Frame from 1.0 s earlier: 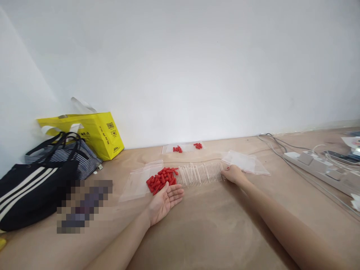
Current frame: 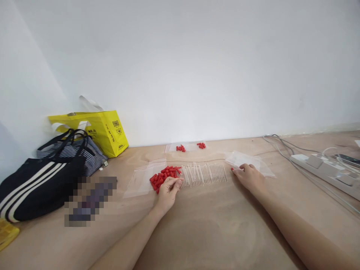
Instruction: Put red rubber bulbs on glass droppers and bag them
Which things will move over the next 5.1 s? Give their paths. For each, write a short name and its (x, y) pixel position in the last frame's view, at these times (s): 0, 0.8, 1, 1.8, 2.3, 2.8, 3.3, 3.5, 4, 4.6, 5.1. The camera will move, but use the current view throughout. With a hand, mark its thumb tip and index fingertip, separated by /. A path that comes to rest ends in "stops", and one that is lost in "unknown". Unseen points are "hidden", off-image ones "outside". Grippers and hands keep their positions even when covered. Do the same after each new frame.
red rubber bulb: (232, 170) (206, 175) (199, 182) (200, 183) (201, 185) (201, 188) (201, 186) (200, 186) (200, 186) (201, 178) (222, 157)
glass dropper tube: (179, 180) (190, 181) (190, 184) (191, 185) (192, 186) (192, 188) (192, 187) (192, 187) (192, 187) (192, 183) (224, 166)
left hand: (182, 180)/(184, 181) (189, 186)/(191, 183) (189, 187)/(191, 186) (189, 188)/(192, 186) (188, 188)/(193, 188) (188, 189)/(192, 190) (189, 188)/(191, 190) (189, 188)/(192, 190) (190, 188)/(193, 191) (190, 185)/(191, 182) (180, 183)/(181, 183)
right hand: (236, 168)/(241, 169) (207, 178)/(203, 174) (198, 186)/(193, 183) (199, 187)/(196, 186) (198, 188)/(197, 188) (198, 190)/(196, 190) (197, 188)/(195, 189) (196, 189)/(195, 189) (195, 189)/(194, 190) (194, 184)/(196, 185) (217, 161)/(217, 162)

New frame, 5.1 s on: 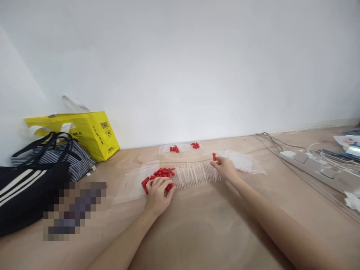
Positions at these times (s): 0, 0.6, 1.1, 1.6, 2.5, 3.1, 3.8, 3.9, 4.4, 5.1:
red rubber bulb: hidden hidden hidden (168, 187) (181, 200) (181, 192) (184, 195) (185, 195) (186, 196) (187, 197)
left hand: (173, 186)/(174, 186) (173, 189)/(173, 186) (172, 189)/(171, 185) (170, 186)/(170, 188) (184, 201)/(186, 201) (183, 193)/(184, 193) (184, 194)/(190, 194) (185, 194)/(189, 195) (186, 195)/(191, 196) (186, 195)/(191, 197)
right hand: (210, 161)/(211, 162) (216, 161)/(221, 165) (217, 169)/(221, 174) (217, 169)/(219, 172) (199, 194)/(195, 195) (197, 194)/(194, 194) (200, 195)/(193, 196) stops

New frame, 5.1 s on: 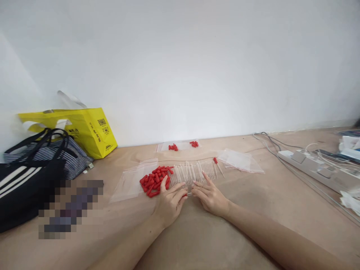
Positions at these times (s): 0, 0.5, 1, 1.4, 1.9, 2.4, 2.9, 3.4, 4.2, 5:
red rubber bulb: (185, 196) (186, 194) (186, 195) (185, 195) (186, 185) (214, 160) stops
glass dropper tube: (190, 194) (190, 195) (190, 194) (191, 194) (195, 185) hidden hidden hidden (219, 171) (219, 171)
red rubber bulb: hidden hidden hidden hidden hidden hidden hidden (164, 184) (178, 189) (183, 190)
left hand: (185, 194)/(190, 196) (185, 195)/(189, 198) (186, 194)/(190, 197) (183, 195)/(186, 196) (183, 200)/(181, 181) (167, 186)/(166, 181) (168, 184)/(166, 182) (166, 183)/(166, 182) (177, 188)/(178, 191) (181, 190)/(186, 191)
right hand: (199, 193)/(191, 195) (197, 195)/(189, 195) (198, 194)/(190, 197) (195, 193)/(191, 193) (200, 185)/(196, 185) (216, 164)/(218, 165) (216, 168)/(218, 171) (215, 168)/(216, 169) (205, 189)/(195, 187) (198, 192)/(194, 191)

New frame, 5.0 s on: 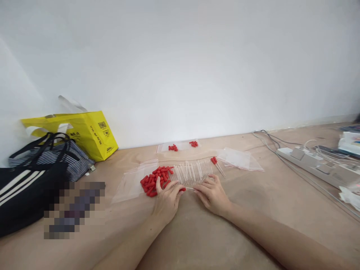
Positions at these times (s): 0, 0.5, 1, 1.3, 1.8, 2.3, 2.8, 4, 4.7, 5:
red rubber bulb: (182, 190) (183, 192) (186, 196) (186, 197) (184, 192) (185, 195) (208, 160) (210, 160) stops
glass dropper tube: (191, 189) (189, 192) (191, 195) (191, 196) (192, 192) (190, 194) (213, 168) hidden (215, 170) (215, 170)
red rubber bulb: hidden hidden hidden hidden hidden hidden hidden (165, 184) (183, 197) (182, 194)
left hand: (181, 190)/(185, 191) (184, 192)/(186, 194) (187, 196)/(190, 198) (187, 195)/(190, 200) (188, 196)/(188, 187) (186, 193)/(188, 196) (177, 191)/(177, 179) (168, 182)/(166, 185) (187, 200)/(186, 196) (183, 194)/(186, 195)
right hand: (197, 191)/(193, 190) (197, 194)/(193, 194) (202, 194)/(196, 196) (200, 195)/(195, 197) (199, 191)/(195, 192) (196, 194)/(193, 194) (215, 169)/(214, 167) (212, 167)/(214, 171) (199, 197)/(201, 193) (196, 196)/(199, 197)

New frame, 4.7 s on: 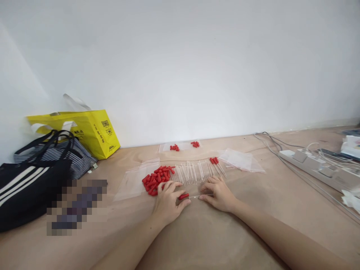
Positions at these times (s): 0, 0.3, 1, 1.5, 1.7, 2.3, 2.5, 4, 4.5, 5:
red rubber bulb: (184, 197) (184, 194) (183, 190) (185, 194) (187, 195) (187, 196) (186, 194) (212, 161) stops
glass dropper tube: (195, 197) (194, 196) (193, 188) (192, 193) (194, 195) (193, 196) (193, 193) (216, 169) stops
red rubber bulb: hidden hidden hidden hidden hidden hidden hidden hidden (173, 171) (179, 178)
left hand: (188, 200)/(187, 195) (185, 194)/(187, 195) (184, 191)/(185, 190) (186, 193)/(189, 195) (189, 195)/(190, 197) (190, 196)/(191, 199) (190, 195)/(189, 196) (167, 182)/(165, 180) (175, 170)/(175, 168) (177, 180)/(178, 175)
right hand: (200, 197)/(202, 193) (198, 196)/(200, 196) (198, 191)/(194, 190) (201, 194)/(194, 195) (202, 195)/(197, 197) (199, 195)/(195, 199) (197, 193)/(193, 194) (212, 168)/(215, 171) (211, 168)/(214, 173) (206, 175)/(208, 177)

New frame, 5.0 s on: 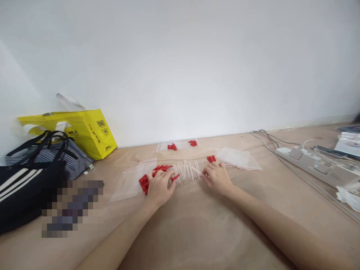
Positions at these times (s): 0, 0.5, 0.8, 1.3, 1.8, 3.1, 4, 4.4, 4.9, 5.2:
red rubber bulb: (175, 177) (177, 196) (180, 194) (179, 192) (181, 195) (183, 199) (182, 199) (180, 195) (206, 156) (208, 158)
glass dropper tube: (198, 172) (193, 196) (191, 196) (189, 191) (187, 195) (187, 198) (188, 198) (187, 194) (211, 164) (212, 166)
left hand: (173, 179)/(175, 175) (179, 198)/(180, 191) (179, 193)/(181, 195) (178, 192)/(183, 186) (182, 194)/(184, 196) (183, 197)/(184, 202) (184, 197)/(186, 201) (182, 194)/(184, 197) (167, 185)/(167, 178) (163, 185)/(161, 180)
right hand: (203, 174)/(205, 176) (199, 199)/(202, 193) (196, 195)/(200, 196) (195, 191)/(191, 190) (195, 196)/(190, 195) (193, 198)/(189, 200) (193, 196)/(190, 199) (190, 194)/(188, 194) (213, 166)/(212, 165) (212, 166)/(212, 166)

